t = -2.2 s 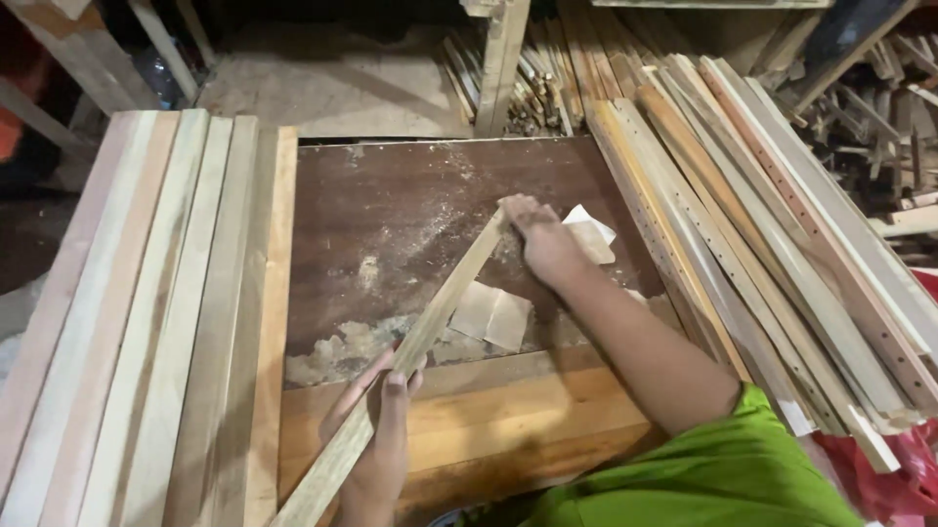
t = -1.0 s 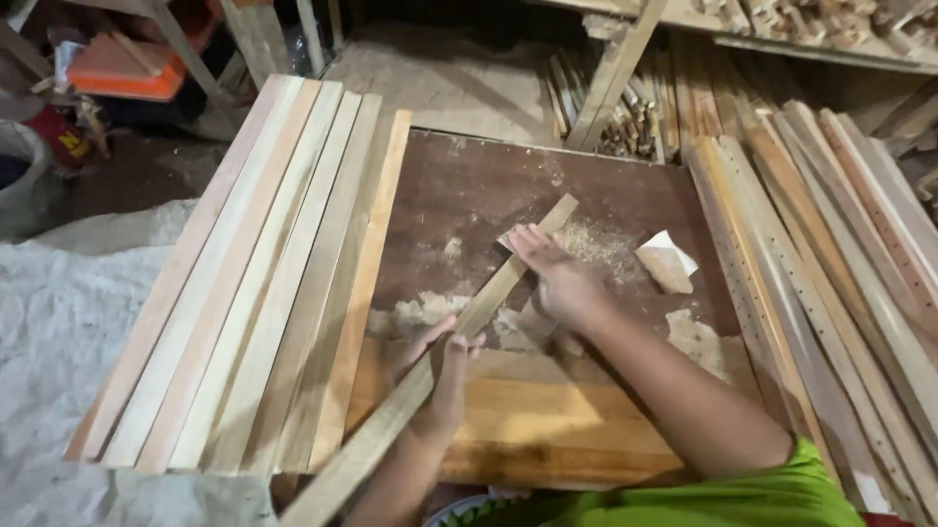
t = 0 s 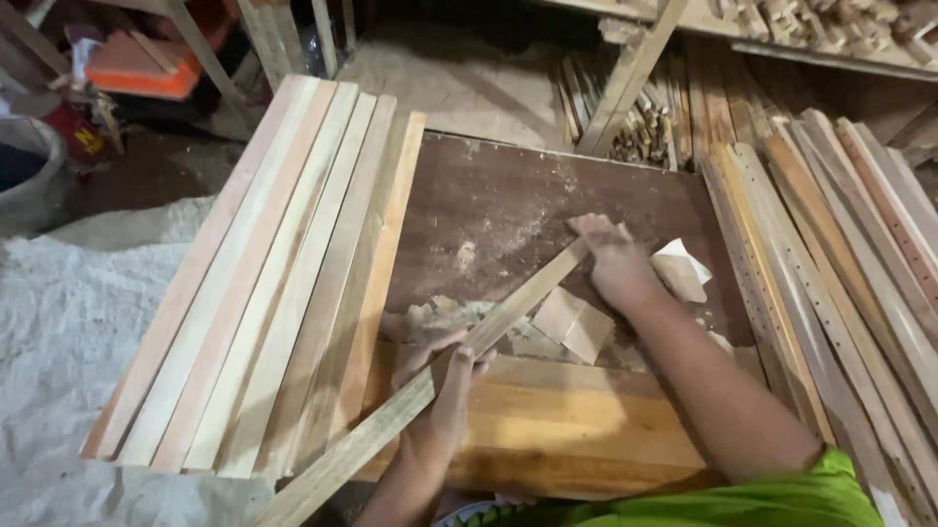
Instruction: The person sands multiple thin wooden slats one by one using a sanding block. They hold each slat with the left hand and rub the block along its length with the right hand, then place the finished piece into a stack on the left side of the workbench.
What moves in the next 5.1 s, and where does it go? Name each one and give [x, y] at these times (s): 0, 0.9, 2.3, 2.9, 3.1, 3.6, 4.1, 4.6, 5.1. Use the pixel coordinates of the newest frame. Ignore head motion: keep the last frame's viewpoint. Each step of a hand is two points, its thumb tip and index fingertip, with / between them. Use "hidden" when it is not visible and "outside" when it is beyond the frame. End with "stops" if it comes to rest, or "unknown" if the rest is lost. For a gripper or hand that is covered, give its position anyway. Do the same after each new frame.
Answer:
pale olive wooden slat with holes: [454, 362] [463, 358] [470, 348] [469, 361] [464, 359] [464, 366] [462, 364] [460, 366] [490, 369]
folded sandpaper sanding block: [589, 227] [499, 309] [601, 223] [551, 269] [586, 230] [596, 224] [587, 225] [579, 233] [548, 269]
left hand: [465, 345]/[469, 328] [486, 356]/[473, 335] [471, 356]/[480, 347] [486, 361]/[476, 339] [484, 357]/[481, 328] [484, 358]/[482, 332] [482, 360]/[477, 329] [482, 341]/[482, 334] [502, 376]/[494, 348]
right hand: [597, 256]/[575, 246] [558, 321]/[500, 300] [628, 253]/[595, 219] [571, 287]/[558, 286] [595, 269]/[570, 240] [616, 259]/[587, 225] [597, 261]/[574, 226] [564, 257]/[558, 233] [574, 285]/[549, 275]

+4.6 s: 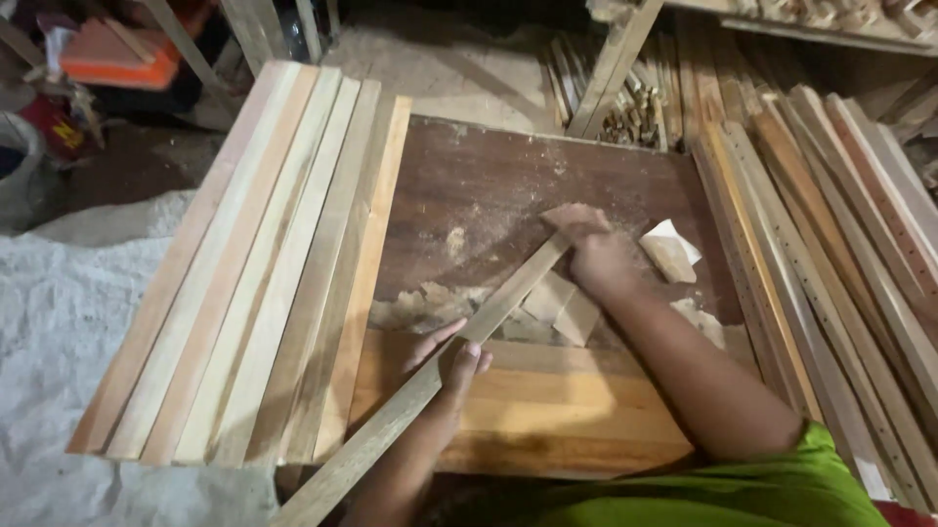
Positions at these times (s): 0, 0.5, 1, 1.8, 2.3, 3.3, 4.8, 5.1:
pale olive wooden slat with holes: [451, 354] [480, 355] [476, 352] [472, 345] [456, 347] [403, 318] [451, 358] [434, 337]
folded sandpaper sanding block: [569, 218] [538, 255] [501, 295] [585, 212] [546, 236] [606, 242] [534, 233] [515, 234]
left hand: [473, 329]/[473, 322] [492, 361]/[484, 334] [487, 357]/[479, 335] [490, 364]/[478, 342] [479, 354]/[476, 344] [435, 320]/[412, 302] [434, 366]/[449, 322] [446, 347]/[447, 307]
right hand: [555, 243]/[548, 219] [564, 270]/[539, 260] [537, 327]/[497, 297] [607, 242]/[579, 205] [562, 254]/[529, 240] [588, 257]/[585, 238] [578, 256]/[521, 223] [533, 259]/[494, 235]

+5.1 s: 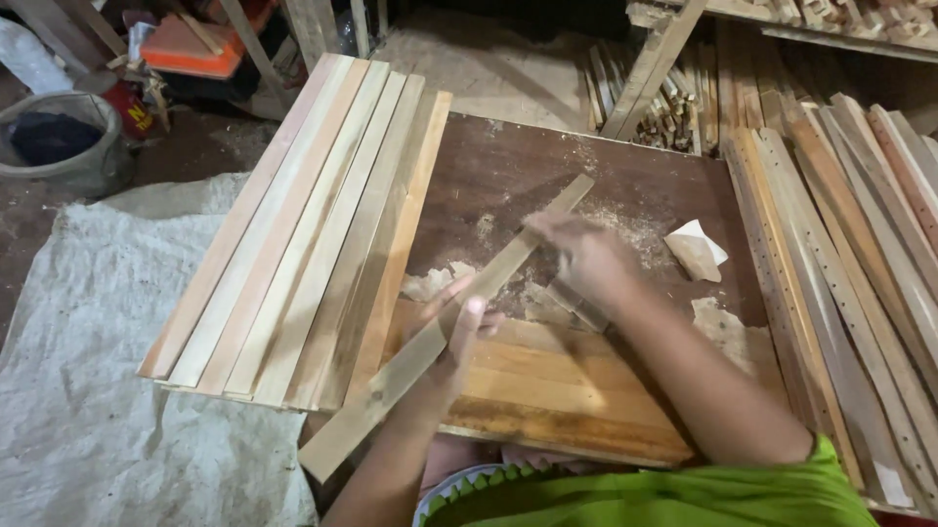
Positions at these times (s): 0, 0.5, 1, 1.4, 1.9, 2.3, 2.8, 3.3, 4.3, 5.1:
pale olive wooden slat with holes: [462, 309] [453, 317] [457, 323] [458, 325] [454, 325] [451, 324] [466, 326] [473, 324] [467, 327] [453, 327]
folded sandpaper sanding block: [542, 228] [583, 197] [591, 206] [520, 265] [494, 293] [521, 245] [581, 196] [593, 187] [541, 247] [586, 203]
left hand: [473, 316]/[475, 285] [452, 316]/[454, 293] [451, 326]/[456, 308] [448, 327]/[453, 310] [447, 330]/[449, 312] [443, 326]/[449, 310] [467, 331]/[461, 309] [481, 339]/[473, 319] [485, 334]/[474, 333] [477, 328]/[462, 316]
right hand: [558, 252]/[522, 228] [578, 219]/[562, 215] [598, 240]/[571, 212] [534, 286]/[509, 269] [511, 311]/[495, 286] [540, 255]/[527, 236] [603, 229]/[561, 196] [617, 216]/[580, 183] [575, 269]/[531, 253] [593, 242]/[559, 211]

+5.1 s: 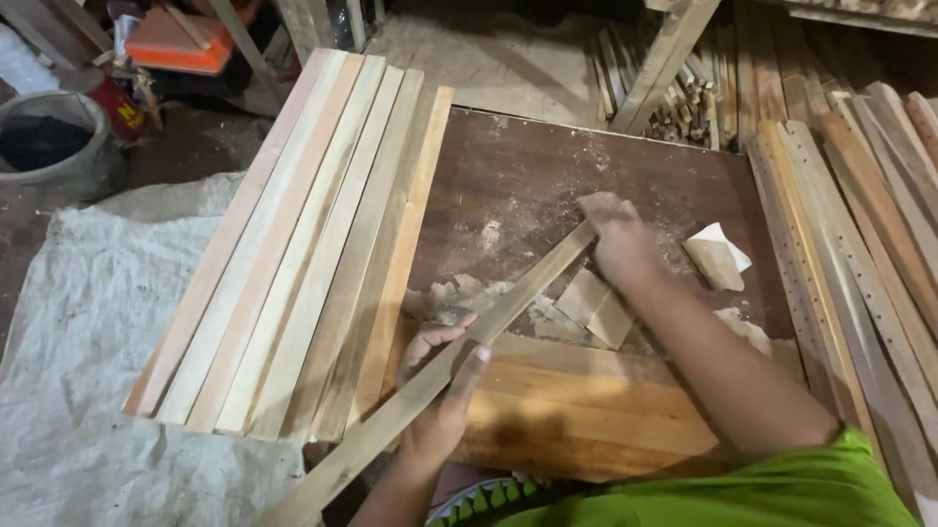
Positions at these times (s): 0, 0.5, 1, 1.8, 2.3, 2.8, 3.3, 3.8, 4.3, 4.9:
pale olive wooden slat with holes: [457, 354] [461, 349] [450, 355] [473, 372] [474, 357] [462, 354] [463, 366] [469, 363] [465, 356] [431, 343]
folded sandpaper sanding block: [598, 206] [608, 203] [595, 210] [520, 294] [588, 229] [615, 226] [623, 232] [613, 225] [568, 247] [594, 230]
left hand: [483, 356]/[467, 340] [478, 355]/[466, 342] [468, 348]/[457, 337] [491, 367]/[484, 355] [492, 364]/[483, 349] [467, 357]/[475, 341] [485, 365]/[486, 347] [485, 370]/[480, 339] [482, 363]/[476, 333] [448, 355]/[433, 311]
right hand: [606, 249]/[569, 215] [631, 241]/[593, 198] [606, 236]/[590, 228] [524, 314]/[506, 289] [589, 277]/[555, 240] [643, 259]/[608, 219] [647, 262]/[613, 222] [619, 260]/[583, 225] [590, 267]/[572, 255] [599, 208]/[577, 198]

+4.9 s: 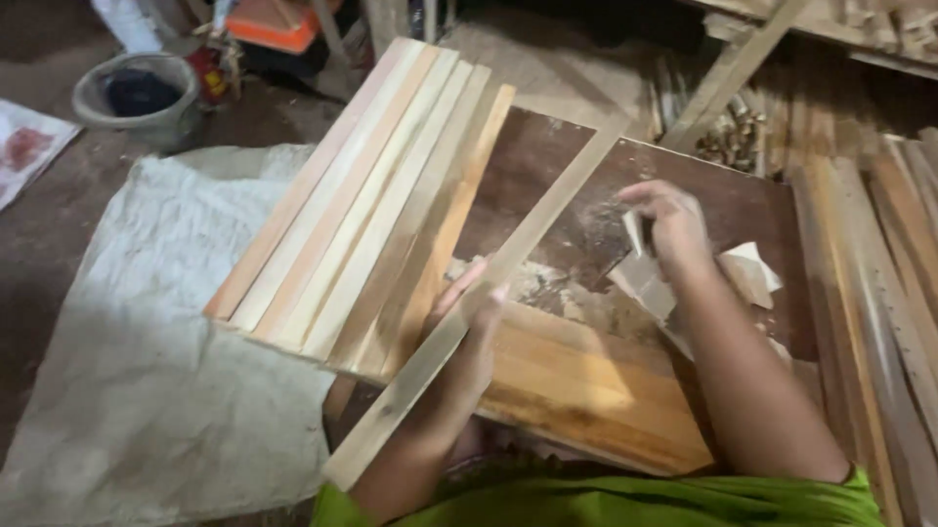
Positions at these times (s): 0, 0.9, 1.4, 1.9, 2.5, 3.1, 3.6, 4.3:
pale olive wooden slat with holes: [481, 293] [433, 219] [430, 215] [435, 225] stops
folded sandpaper sanding block: [635, 230] [485, 172] [469, 181] [582, 212] outside outside [922, 500] [738, 294]
reddish wooden slat with holes: outside outside outside outside outside outside outside [629, 339]
left hand: [499, 300]/[487, 265] [374, 345]/[373, 341] [381, 363]/[380, 340] [588, 349]/[584, 347] [907, 416]/[880, 410] outside outside [608, 375]/[607, 388]
right hand: [643, 209]/[622, 198] [472, 151]/[483, 164] [466, 149]/[485, 172] [582, 213]/[589, 201] outside outside [917, 512]/[923, 512] [736, 306]/[737, 270]

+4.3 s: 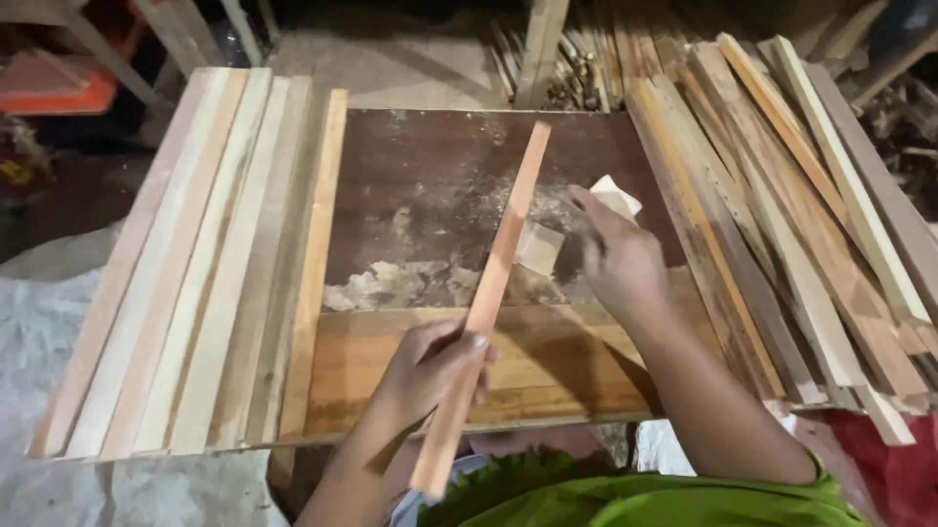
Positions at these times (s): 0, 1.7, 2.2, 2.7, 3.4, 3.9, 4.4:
folded sandpaper sanding block: [586, 220] [503, 180] [493, 192] [466, 215] [486, 181] [473, 186] [455, 200]
reddish wooden slat with holes: [488, 297] [375, 311] [378, 316] [374, 311] [364, 324] [359, 323] [356, 327]
left hand: [486, 337]/[494, 348] [386, 340]/[381, 314] [389, 341]/[386, 321] [384, 344]/[380, 323] [379, 339]/[376, 319] stops
right hand: [589, 231]/[578, 198] [501, 185]/[493, 205] [494, 195]/[479, 220] [485, 232]/[456, 230] [482, 191]/[468, 190] [471, 196]/[453, 200] [460, 212]/[441, 212]

